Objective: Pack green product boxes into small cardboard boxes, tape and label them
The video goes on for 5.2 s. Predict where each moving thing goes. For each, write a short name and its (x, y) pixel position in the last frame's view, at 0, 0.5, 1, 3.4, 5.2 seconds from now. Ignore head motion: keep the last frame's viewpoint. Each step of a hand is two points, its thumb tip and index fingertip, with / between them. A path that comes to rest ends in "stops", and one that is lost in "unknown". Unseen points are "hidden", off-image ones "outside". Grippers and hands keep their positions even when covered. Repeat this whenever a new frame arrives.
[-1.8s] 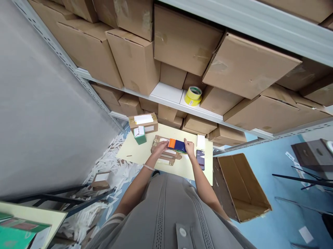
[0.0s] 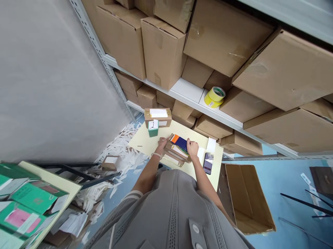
orange and blue tape dispenser: (180, 142) (180, 143) (186, 145) hidden (194, 91)
small cardboard box with white labels: (175, 152) (176, 152) (177, 153) (181, 151) (189, 143)
left hand: (171, 137)/(167, 138) (170, 152)/(177, 141) (171, 150)/(179, 138) (170, 149)/(180, 137) (172, 136)/(172, 134)
right hand: (189, 138)/(186, 147) (189, 138)/(187, 148) (192, 139)/(193, 148) unknown

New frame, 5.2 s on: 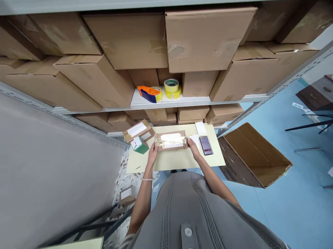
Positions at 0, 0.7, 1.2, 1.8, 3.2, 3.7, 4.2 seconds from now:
small cardboard box with white labels: (171, 141) (170, 131) (173, 137) (173, 146) (121, 235) outside outside
left hand: (156, 144)/(157, 141) (158, 143)/(154, 137) (152, 144)/(159, 143) (159, 150)/(160, 147) outside unknown

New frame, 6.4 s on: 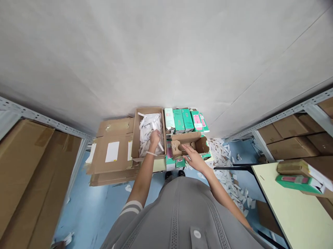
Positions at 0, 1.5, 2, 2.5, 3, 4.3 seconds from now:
bunch of white paper strips: (156, 131) (193, 147) (190, 137) (185, 148) stops
bunch of white paper strips: hidden hidden hidden hidden (151, 146) (183, 153)
left hand: (160, 134)/(162, 133) (188, 149)/(193, 151) (187, 146)/(191, 146) (158, 146)/(158, 140) (158, 152)/(158, 151) (182, 151)/(176, 143)
right hand: (184, 156)/(181, 145) (203, 155)/(200, 149) (204, 155)/(202, 149) (204, 156)/(202, 148) (204, 156)/(201, 149) (208, 150)/(208, 140)

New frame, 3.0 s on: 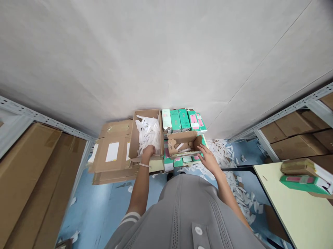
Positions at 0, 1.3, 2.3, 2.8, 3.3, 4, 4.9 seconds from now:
small cardboard box with white labels: (184, 145) (185, 144) (180, 146) (184, 148) (260, 185) outside outside
bunch of white paper strips: (149, 146) (250, 205) stops
left hand: (155, 151)/(155, 150) (177, 150)/(172, 142) (172, 152)/(171, 150) (168, 154)/(173, 149) (235, 180)/(239, 172) outside outside
right hand: (198, 154)/(197, 147) (202, 148)/(202, 138) (195, 149)/(196, 142) (202, 156)/(203, 147) (288, 212)/(288, 199) outside outside

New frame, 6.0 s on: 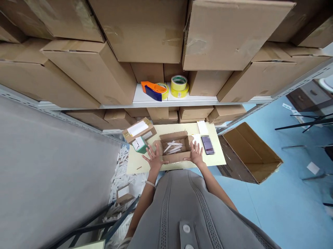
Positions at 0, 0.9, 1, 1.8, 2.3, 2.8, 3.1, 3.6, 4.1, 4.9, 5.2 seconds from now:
green product box: (140, 145) (140, 145) (140, 145) (138, 148) (138, 143) (172, 139) (169, 147) (169, 146) (170, 149) (176, 146) (176, 146)
left hand: (169, 158)/(156, 145) (171, 156)/(158, 146) (171, 156)/(158, 146) (171, 158)/(160, 148) (170, 157)/(159, 146) (170, 156)/(158, 146) (170, 156)/(157, 146) (170, 155)/(155, 146) (171, 155)/(158, 145) (166, 155)/(148, 151) (169, 156)/(161, 146)
right hand: (184, 157)/(192, 143) (183, 154)/(192, 142) (180, 152)/(187, 138) (142, 152)/(133, 147) (145, 145)/(139, 139) (183, 142)/(184, 134) (179, 147)/(176, 141) (179, 147)/(177, 135) (183, 145)/(179, 141) (189, 151)/(191, 140) (186, 158)/(187, 144)

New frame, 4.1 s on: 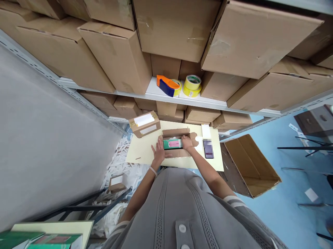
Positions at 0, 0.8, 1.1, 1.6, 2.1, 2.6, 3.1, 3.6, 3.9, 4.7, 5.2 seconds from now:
orange and blue tape dispenser: (169, 86) (169, 86) (169, 86) (169, 86) (169, 86) (169, 86) (169, 86) (169, 86) (169, 86) (168, 86) (192, 129)
green product box: (173, 144) (181, 140) (181, 140) (181, 140) (181, 140) (181, 140) hidden hidden hidden hidden hidden
left hand: (172, 152)/(161, 140) (167, 150)/(150, 143) (169, 151)/(164, 140) (171, 153)/(167, 141) (168, 143)/(162, 133) (168, 142)/(169, 131) (176, 149)/(174, 140) (174, 147)/(178, 138) (174, 147)/(178, 138) (173, 147)/(177, 139) (168, 145)/(175, 138)
right hand: (185, 144)/(181, 140) (190, 150)/(194, 140) (186, 157)/(189, 143) (188, 152)/(188, 143) (189, 143)/(191, 138) (187, 141)/(188, 129) (186, 147)/(185, 139) (187, 143)/(186, 134) (184, 110)/(183, 101) (166, 90)/(170, 88) (199, 122)/(200, 132)

